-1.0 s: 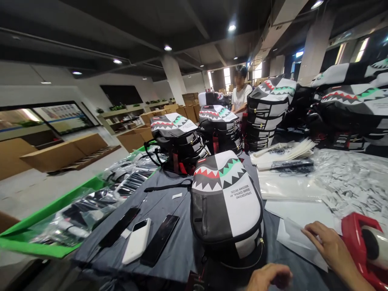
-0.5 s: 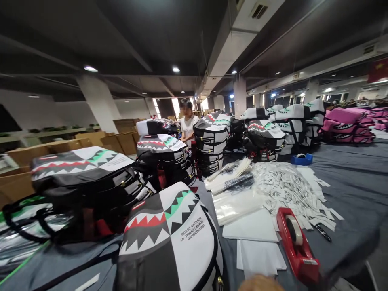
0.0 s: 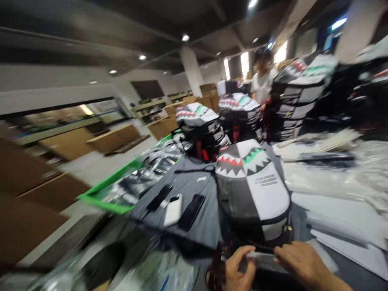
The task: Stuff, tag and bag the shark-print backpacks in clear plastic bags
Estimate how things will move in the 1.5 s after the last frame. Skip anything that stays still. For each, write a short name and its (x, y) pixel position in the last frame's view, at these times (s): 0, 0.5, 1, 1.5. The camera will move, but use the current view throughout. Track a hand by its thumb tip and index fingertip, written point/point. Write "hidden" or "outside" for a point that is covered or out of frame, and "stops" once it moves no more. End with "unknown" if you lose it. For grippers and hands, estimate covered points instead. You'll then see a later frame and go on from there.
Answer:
translucent white wrapping sheet: (264, 260) (252, 260) (259, 265) (280, 260)
left hand: (250, 257)/(252, 252) (234, 229)/(235, 236) (259, 247)/(259, 242) (256, 250)/(258, 249)
right hand: (277, 257)/(275, 256) (275, 245)/(258, 244) (275, 246)/(256, 241) (298, 245)/(299, 248)

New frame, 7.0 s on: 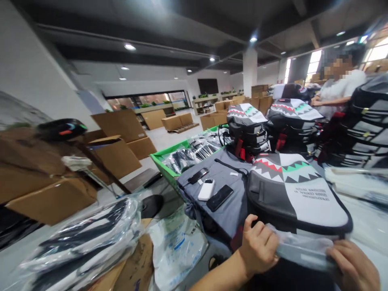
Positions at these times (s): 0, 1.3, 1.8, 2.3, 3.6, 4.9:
black and white shark-print backpack: (296, 200) (296, 200) (296, 200) (296, 200) (304, 210) (317, 203)
translucent white wrapping sheet: (303, 251) hidden (292, 282) (294, 286) (322, 285) (326, 264)

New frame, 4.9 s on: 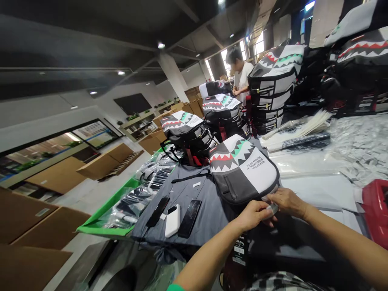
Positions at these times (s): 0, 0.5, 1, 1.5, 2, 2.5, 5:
black and white shark-print backpack: (244, 174) (238, 178) (240, 177) (242, 177) (245, 177) (245, 178) (232, 191)
translucent white wrapping sheet: (273, 209) (275, 204) (276, 207) (276, 210) (277, 210) (277, 207) (237, 243)
piece of clear tape: hidden hidden outside (289, 230) (273, 223) (272, 220) hidden
left hand: (276, 212)/(277, 218) (269, 216)/(275, 220) unknown

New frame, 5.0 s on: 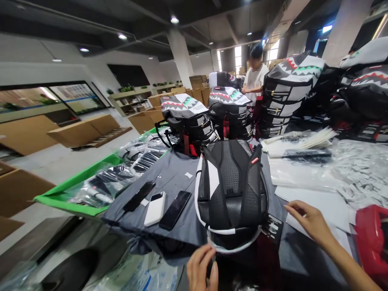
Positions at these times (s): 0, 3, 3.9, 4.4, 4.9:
translucent white wrapping sheet: (306, 226) (291, 265) (271, 254) (259, 248) (255, 236)
black and red hang tag: (272, 229) (272, 234) (278, 261) (252, 289) (272, 273)
left hand: (211, 262)/(217, 252) (266, 223)/(264, 216) (274, 220)/(273, 222) (252, 245)/(258, 252) (253, 249)/(253, 259)
right hand: (284, 207)/(286, 213) (280, 253)/(284, 252) unknown

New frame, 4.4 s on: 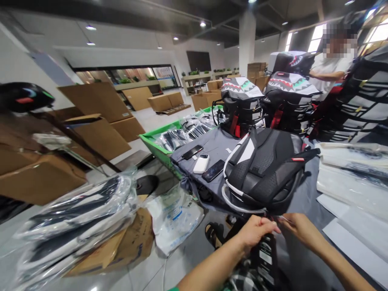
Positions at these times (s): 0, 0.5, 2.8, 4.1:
translucent white wrapping sheet: (280, 234) (276, 224) (274, 228) (281, 242)
black and red hang tag: (266, 255) (290, 257) hidden (284, 250)
left hand: (278, 222)/(280, 235) (276, 228)/(272, 237) (270, 213)/(263, 212) (272, 213)/(276, 209)
right hand: (276, 217)/(290, 228) (272, 213)/(278, 221) (272, 212)/(276, 208) (271, 208)/(276, 215)

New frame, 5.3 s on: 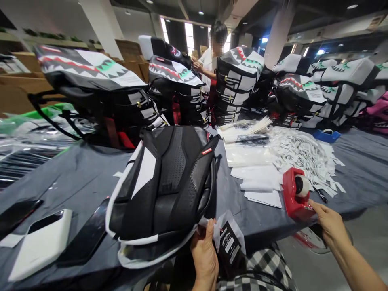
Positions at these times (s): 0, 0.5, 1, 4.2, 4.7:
black and white shark-print backpack: (165, 188) (165, 188) (165, 188) (181, 164) (183, 172)
translucent white wrapping sheet: (232, 234) (230, 235) (225, 246) hidden hidden
black and red hang tag: (229, 244) (229, 244) (223, 253) hidden hidden
left hand: (210, 219)/(207, 219) (211, 220)/(209, 221) (209, 221)/(209, 211) unknown
right hand: (308, 199)/(308, 204) (275, 217)/(280, 230) (204, 219)/(214, 219) (136, 168)/(146, 172) (141, 147)/(142, 148)

